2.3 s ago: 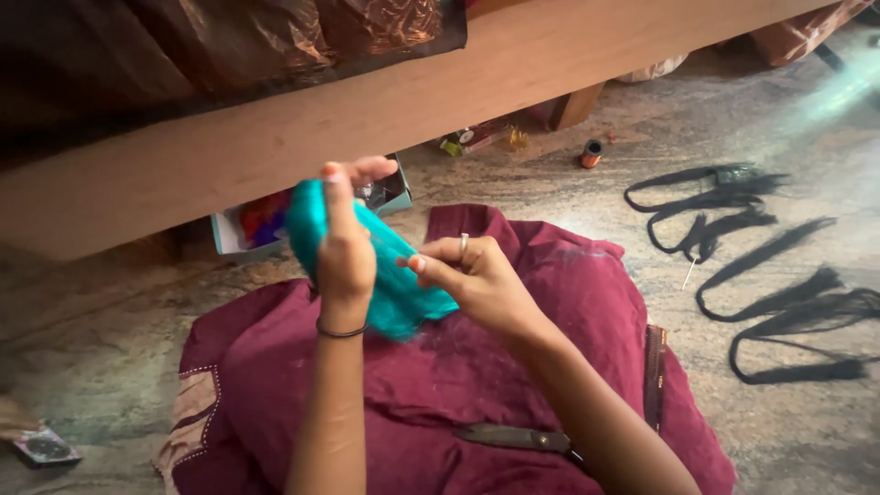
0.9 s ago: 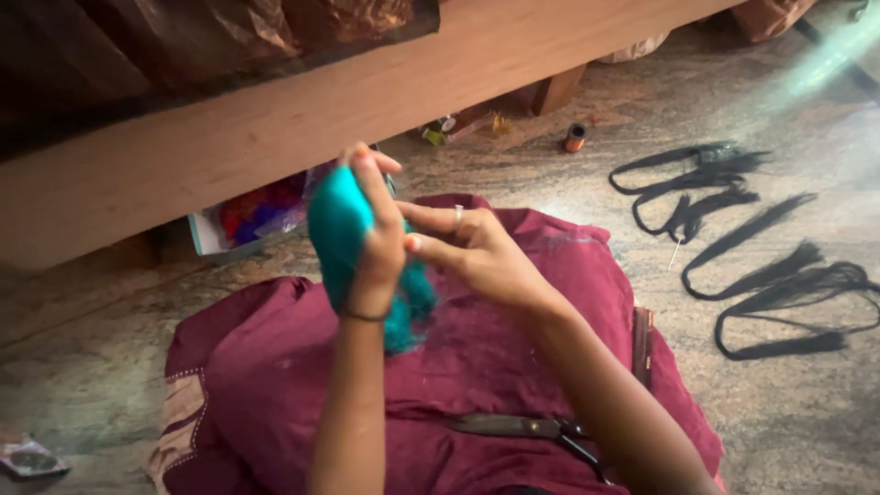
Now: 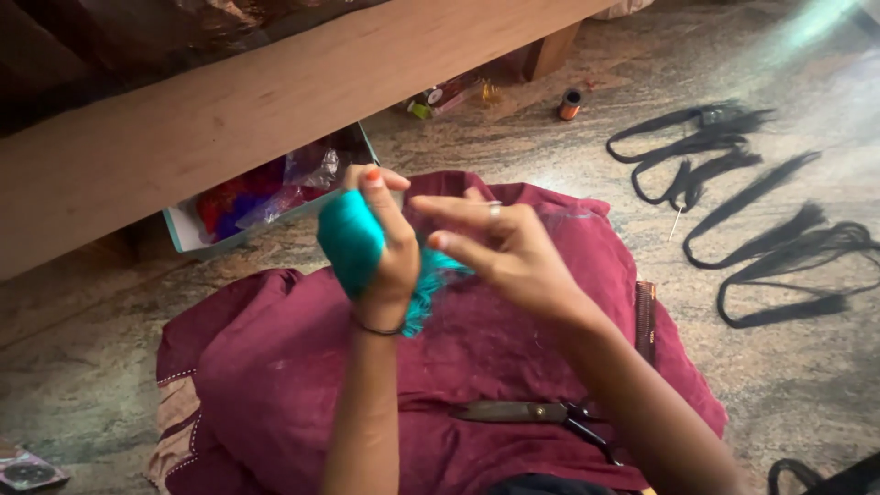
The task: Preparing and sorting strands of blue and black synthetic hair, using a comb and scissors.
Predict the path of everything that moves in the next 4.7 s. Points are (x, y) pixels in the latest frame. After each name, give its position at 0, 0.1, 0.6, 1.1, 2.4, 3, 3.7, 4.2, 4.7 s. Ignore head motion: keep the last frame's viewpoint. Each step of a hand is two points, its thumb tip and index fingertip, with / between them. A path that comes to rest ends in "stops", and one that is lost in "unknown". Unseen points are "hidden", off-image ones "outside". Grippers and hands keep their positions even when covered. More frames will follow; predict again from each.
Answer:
large turquoise hair bundle: (355, 247) (352, 243) (436, 295) (441, 287) hidden (363, 255) (376, 230) (338, 244) (347, 240)
thin turquoise hair strand: hidden hidden (486, 201) (599, 143) hidden (873, 324) (808, 373) stops
left hand: (363, 166)/(393, 187) (367, 164)/(397, 185) (413, 245)/(481, 256) (383, 273)/(410, 293) unknown
right hand: (437, 241)/(420, 205) (421, 244)/(401, 208) (489, 192)/(480, 200) (622, 118)/(609, 129) unknown

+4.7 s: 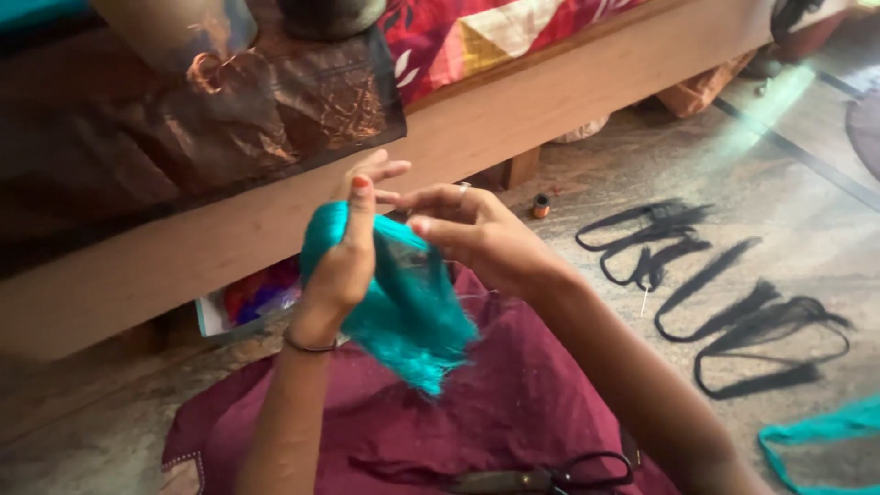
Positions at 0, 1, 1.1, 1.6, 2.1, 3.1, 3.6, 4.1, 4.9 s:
large turquoise hair bundle: (392, 289) (383, 293) (381, 294) (377, 301) (385, 292) (390, 299) (340, 285) (259, 295) (335, 308)
left hand: (364, 182)/(391, 156) (331, 186)/(349, 167) (330, 185)/(351, 170) (339, 188)/(350, 169) (343, 186)/(363, 174) (347, 194)/(387, 196) (305, 182)/(358, 205) (226, 175)/(270, 204) (296, 196)/(318, 199)
right hand: (416, 222)/(401, 212) (407, 252)/(411, 255) (406, 240)/(402, 254) (398, 264)/(398, 259) (397, 264)/(392, 257) (413, 256)/(409, 258) (466, 426)/(423, 410) (516, 393)/(477, 368) (385, 284)/(377, 275)

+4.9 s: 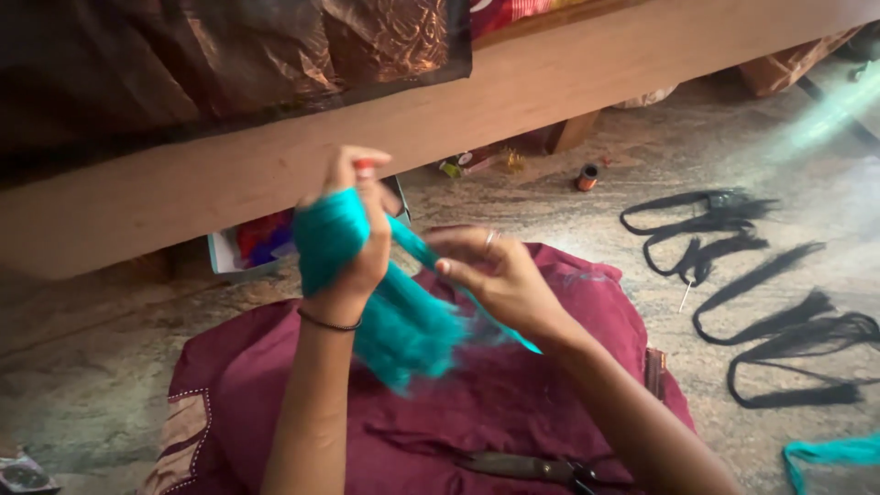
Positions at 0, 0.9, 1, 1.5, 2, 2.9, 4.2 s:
large turquoise hair bundle: (382, 289) (383, 303) (387, 303) (398, 275) (410, 295) (393, 281) (367, 284)
left hand: (352, 157)/(374, 163) (414, 164)/(447, 171) (399, 161)/(439, 177) (367, 162)/(406, 160) (396, 174)/(439, 202) (455, 209)/(467, 214) (362, 219)/(376, 221)
right hand: (437, 266)/(427, 253) (449, 236)/(438, 221) (445, 248)/(432, 241) (447, 245)/(435, 250) (495, 271)/(478, 282) (450, 288)/(446, 238) (649, 350)/(638, 351)

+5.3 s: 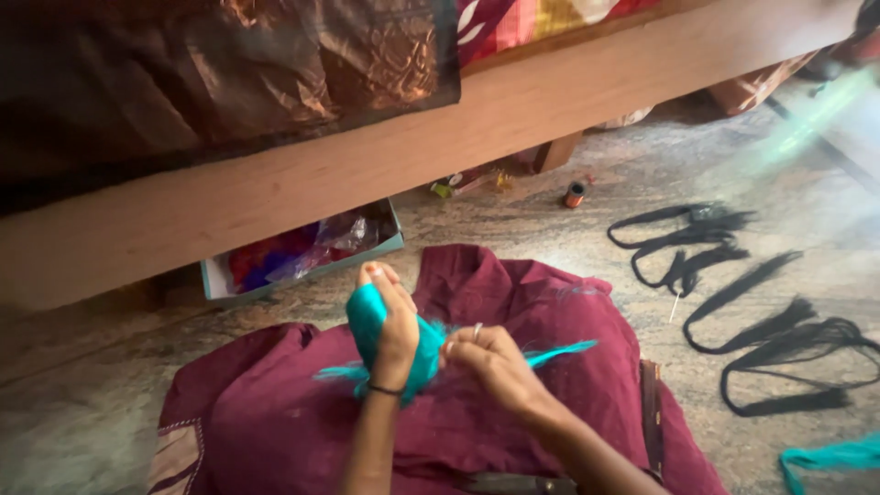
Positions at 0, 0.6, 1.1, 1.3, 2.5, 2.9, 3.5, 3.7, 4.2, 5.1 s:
large turquoise hair bundle: (371, 327) (399, 334) (403, 318) (433, 325) (361, 309) (378, 320) (396, 332) (389, 339) (349, 362) (299, 410)
thin turquoise hair strand: (529, 357) (541, 337) (475, 342) (524, 309) hidden hidden (861, 485) (824, 453) outside outside
left hand: (377, 263)/(397, 279) (419, 274)/(433, 284) (410, 257)/(438, 275) (464, 274)/(491, 295) (217, 267)/(230, 259) unknown
right hand: (453, 348)/(445, 366) (458, 343)/(451, 344) (481, 353)/(468, 373) (542, 317)/(535, 322) unknown

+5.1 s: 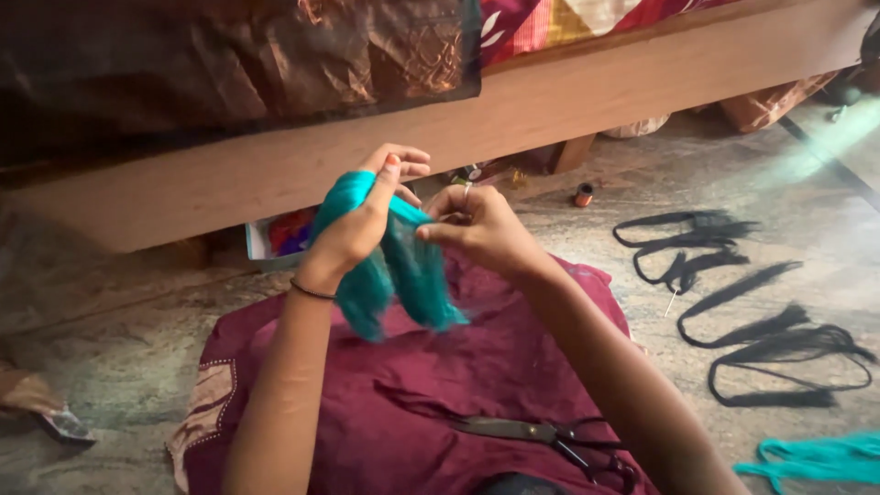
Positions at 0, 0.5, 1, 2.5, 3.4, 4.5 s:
large turquoise hair bundle: (385, 254) (377, 275) (377, 274) (386, 281) (386, 285) (387, 274)
left hand: (393, 157)/(423, 162) (379, 166)/(406, 168) (374, 166)/(400, 170) (365, 161)/(398, 167) (381, 175)/(409, 179) (377, 172)/(407, 181)
right hand: (425, 233)/(430, 225) (405, 239)/(402, 241) (393, 245)/(381, 220) (417, 220)/(407, 233) (395, 242)/(388, 225) (412, 243)/(407, 252)

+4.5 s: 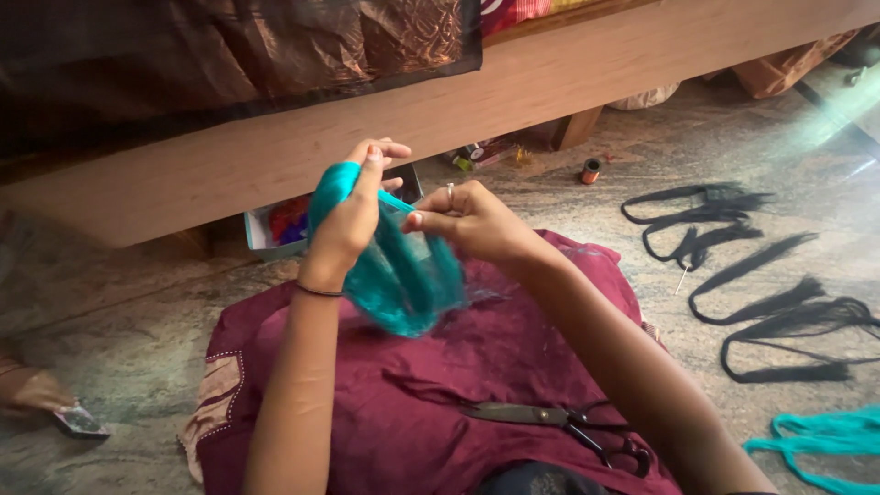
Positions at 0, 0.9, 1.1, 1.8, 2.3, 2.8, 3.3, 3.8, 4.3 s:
large turquoise hair bundle: (388, 254) (367, 257) (350, 264) (375, 270) (394, 265) (327, 257) (475, 261) (467, 298) (483, 285)
left hand: (372, 146)/(405, 155) (352, 112)/(394, 126) (336, 99)/(374, 118) (410, 151)/(425, 149) (383, 156)/(399, 145) (315, 153)/(333, 144) (501, 207)/(511, 195) (449, 188)/(464, 185) (485, 187)/(499, 178)
right hand: (412, 221)/(407, 230) (469, 398)/(455, 389) (490, 431)/(454, 416) (518, 235)/(519, 225) (503, 256)/(491, 264) (609, 311)/(600, 316) (555, 262)/(544, 238) (503, 270)/(491, 286) (521, 262)/(499, 250)

